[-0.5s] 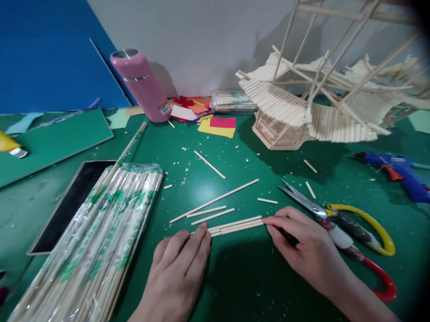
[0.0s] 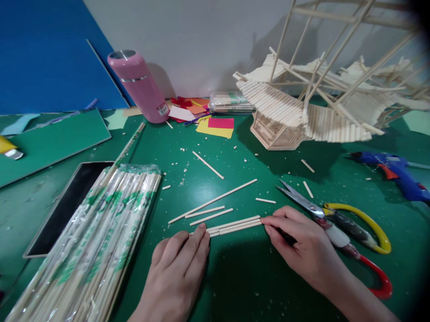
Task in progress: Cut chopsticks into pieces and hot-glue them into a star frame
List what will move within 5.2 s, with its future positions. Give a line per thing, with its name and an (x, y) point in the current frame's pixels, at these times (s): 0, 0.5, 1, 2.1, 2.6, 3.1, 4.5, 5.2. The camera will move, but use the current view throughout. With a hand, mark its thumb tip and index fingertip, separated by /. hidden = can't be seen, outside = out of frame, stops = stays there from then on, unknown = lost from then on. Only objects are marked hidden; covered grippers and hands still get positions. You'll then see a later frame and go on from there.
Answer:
left hand: (201, 257)/(209, 235) (202, 258)/(211, 235) (202, 259)/(210, 236) (200, 254)/(204, 235) (164, 268)/(173, 244) (167, 267)/(175, 244) (173, 260)/(174, 245) (171, 262)/(174, 244)

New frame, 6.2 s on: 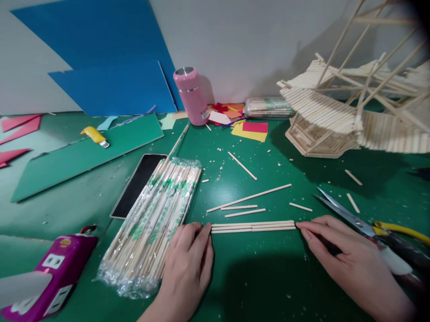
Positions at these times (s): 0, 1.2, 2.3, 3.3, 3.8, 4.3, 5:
left hand: (208, 241)/(214, 225) (211, 241)/(212, 232) (209, 242)/(213, 235) (222, 248)/(225, 232) (228, 253)/(236, 233) (227, 255)/(235, 231) (219, 250)/(223, 239)
right hand: (306, 234)/(297, 228) (310, 233)/(297, 227) (305, 237)/(297, 231) (308, 233)/(294, 226) (309, 233)/(294, 226) (308, 232)/(294, 227) (316, 230)/(302, 220)

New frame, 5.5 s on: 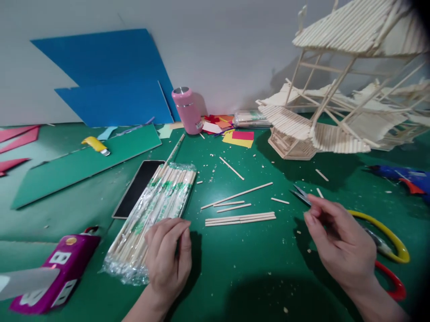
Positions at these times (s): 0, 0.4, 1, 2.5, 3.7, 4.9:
red and yellow handled scissors: (353, 233) (353, 233) (353, 233) (353, 233) (353, 233) (343, 232)
left hand: (186, 232)/(192, 228) (193, 231)/(199, 226) (222, 233)/(230, 230) (263, 217)/(265, 211) (259, 222)/(263, 218) (263, 215)/(265, 214)
right hand: (306, 219)/(308, 197) (309, 217)/(310, 197) (311, 213)/(309, 196) (305, 208)/(301, 195) (278, 211)/(272, 213) (306, 205)/(299, 200)

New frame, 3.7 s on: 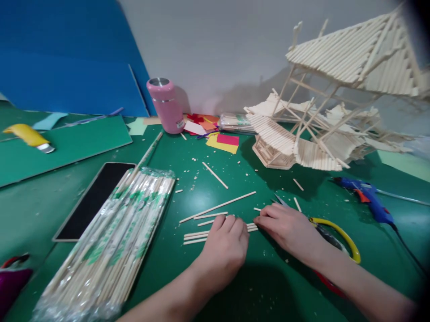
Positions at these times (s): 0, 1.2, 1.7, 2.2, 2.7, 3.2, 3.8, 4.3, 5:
red and yellow handled scissors: (321, 234) (314, 239) (301, 230) (299, 229) (304, 239) (284, 235) (282, 242) (277, 241) (276, 244)
cut chopstick piece: (219, 230) (216, 232) (256, 230) (265, 228) (264, 225) (228, 221) (221, 219) (219, 218) (215, 220)
left hand: (243, 237)/(246, 231) (248, 232)/(250, 230) (266, 238)/(273, 237) (280, 238)/(278, 237) (274, 231)/(276, 236) (277, 215)/(279, 215) (262, 216)/(273, 222) (260, 217)/(264, 236) (259, 218)/(263, 233)
right hand: (262, 225)/(256, 226) (290, 221)/(282, 215) (326, 254)/(322, 228) (330, 253)/(322, 227) (313, 257)/(310, 242) (289, 278)/(295, 243) (290, 280)/(293, 240) (285, 284)/(290, 246) (285, 265)/(286, 246)

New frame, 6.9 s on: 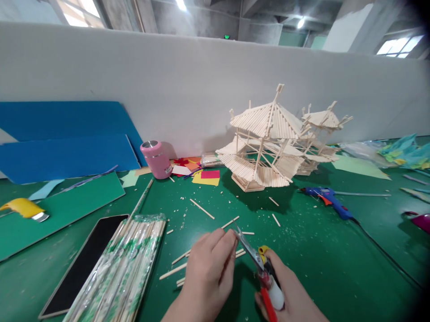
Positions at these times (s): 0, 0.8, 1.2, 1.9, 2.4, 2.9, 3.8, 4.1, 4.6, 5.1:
red and yellow handled scissors: (267, 275) (278, 275) (275, 274) (274, 273) (273, 267) (272, 270) (272, 265) (268, 258) (273, 267) (271, 268)
cut chopstick piece: (198, 257) (208, 248) (207, 249) (213, 265) (205, 251) (206, 250) (209, 255) (205, 247) stops
left hand: (230, 245)/(237, 247) (235, 241)/(243, 246) (236, 244)/(238, 264) (243, 261)/(253, 262) (232, 240)/(240, 242) (234, 244)/(241, 256) (236, 247)/(246, 255) (233, 236)/(241, 236) (231, 240)/(241, 246) (231, 239)/(240, 247)
right hand: (258, 294)/(259, 275) (269, 296)/(268, 263) (263, 296)/(266, 261) (260, 282)/(267, 274) (262, 288)/(267, 259) (264, 291)/(267, 261) (260, 279)/(266, 266) (259, 281)/(262, 256) (267, 292)/(266, 252) (267, 293)/(266, 253)

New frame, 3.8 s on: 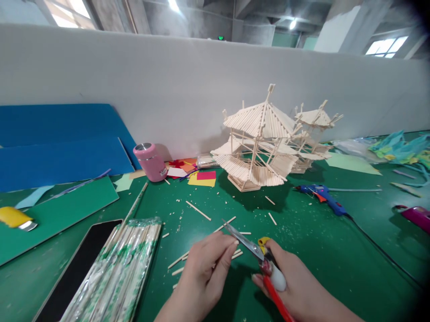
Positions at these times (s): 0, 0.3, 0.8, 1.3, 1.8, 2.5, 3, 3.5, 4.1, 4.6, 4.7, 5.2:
red and yellow handled scissors: (268, 265) (265, 258) (269, 267) (268, 268) (268, 268) (267, 268) (269, 277) (269, 282) (272, 284) (267, 277) (267, 279) (271, 285)
cut chopstick piece: (204, 258) (200, 250) (200, 253) (199, 252) (199, 253) (198, 253) (195, 258) (196, 259) (200, 266) (196, 262) (198, 266) (199, 274)
left hand: (231, 248)/(241, 256) (228, 237)/(237, 237) (226, 241)/(236, 247) (226, 241)/(235, 249) (227, 241)/(235, 253) (227, 242)/(234, 252) (227, 248)/(231, 261) (229, 251)/(232, 266) (235, 251)/(239, 275) (231, 245)/(237, 259) (233, 248)/(239, 263) (235, 247)/(241, 262)
right hand: (257, 279)/(263, 266) (256, 282)/(258, 256) (263, 292)/(262, 252) (264, 293)/(262, 253) (264, 293)/(263, 256) (262, 294)/(261, 254) (264, 295)/(261, 272) (265, 307)/(257, 276) (267, 299)/(260, 275) (260, 293)/(258, 269) (261, 295)/(258, 264) (266, 299)/(262, 280)

